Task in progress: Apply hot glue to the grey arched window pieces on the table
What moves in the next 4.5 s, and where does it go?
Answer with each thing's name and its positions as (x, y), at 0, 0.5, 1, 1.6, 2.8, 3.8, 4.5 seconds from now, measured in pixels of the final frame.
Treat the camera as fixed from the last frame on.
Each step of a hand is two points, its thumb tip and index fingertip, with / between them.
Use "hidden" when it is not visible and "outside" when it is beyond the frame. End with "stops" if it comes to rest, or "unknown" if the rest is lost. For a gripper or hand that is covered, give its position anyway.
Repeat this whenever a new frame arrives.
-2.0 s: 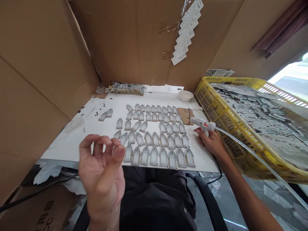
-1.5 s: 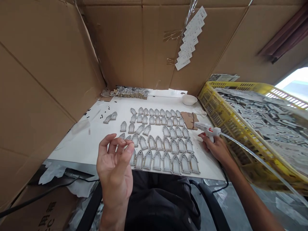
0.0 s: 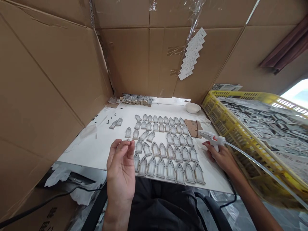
left hand: (128, 145)/(120, 142) (114, 141)/(112, 142) (120, 145)/(95, 141) (120, 145)/(104, 143) (111, 146)/(105, 145) (114, 147)/(103, 143) (113, 148)/(108, 142)
right hand: (204, 143)/(210, 153) (204, 143)/(209, 154) (205, 143)/(206, 150) (205, 143)/(205, 148) (204, 143)/(207, 152) (205, 143)/(209, 153) (205, 143)/(211, 155)

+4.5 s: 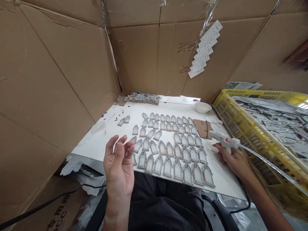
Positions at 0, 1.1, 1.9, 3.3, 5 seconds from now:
left hand: (123, 143)/(117, 137) (120, 139)/(119, 138) (121, 140)/(123, 142) (121, 140)/(119, 141) unknown
right hand: (215, 143)/(221, 156) (215, 143)/(218, 153) (215, 143)/(217, 152) (215, 144)/(216, 152) (217, 144)/(216, 148)

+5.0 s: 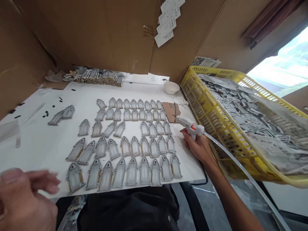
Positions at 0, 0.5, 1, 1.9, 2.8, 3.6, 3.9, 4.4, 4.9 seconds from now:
white hot glue gun: (193, 127) (194, 132) (197, 132) (189, 132) (182, 120) (191, 126) (188, 126) stops
right hand: (183, 132)/(181, 134) (183, 134)/(181, 137) (185, 136)/(183, 140) (181, 134)/(179, 140) (180, 125)/(183, 135) (187, 130)/(204, 146) (185, 131)/(194, 145) (185, 132)/(193, 145) (184, 132)/(196, 146)

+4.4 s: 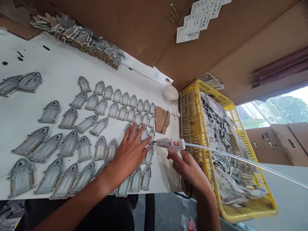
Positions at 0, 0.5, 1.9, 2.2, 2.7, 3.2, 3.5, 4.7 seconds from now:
white hot glue gun: (172, 144) (171, 144) (163, 139) (163, 138) (163, 139) (164, 139) (163, 139) (166, 142)
left hand: (149, 146)/(151, 137) (149, 146)/(151, 137) (143, 150)/(144, 138) (144, 150)/(145, 138) (144, 147)/(143, 137) (144, 146)/(143, 135) stops
right hand: (168, 149)/(169, 161) (166, 150)/(172, 164) (157, 142)/(155, 146) (157, 142)/(155, 147) (157, 142)/(156, 149) (157, 142)/(158, 153) (158, 143)/(157, 151) (162, 148)/(161, 158)

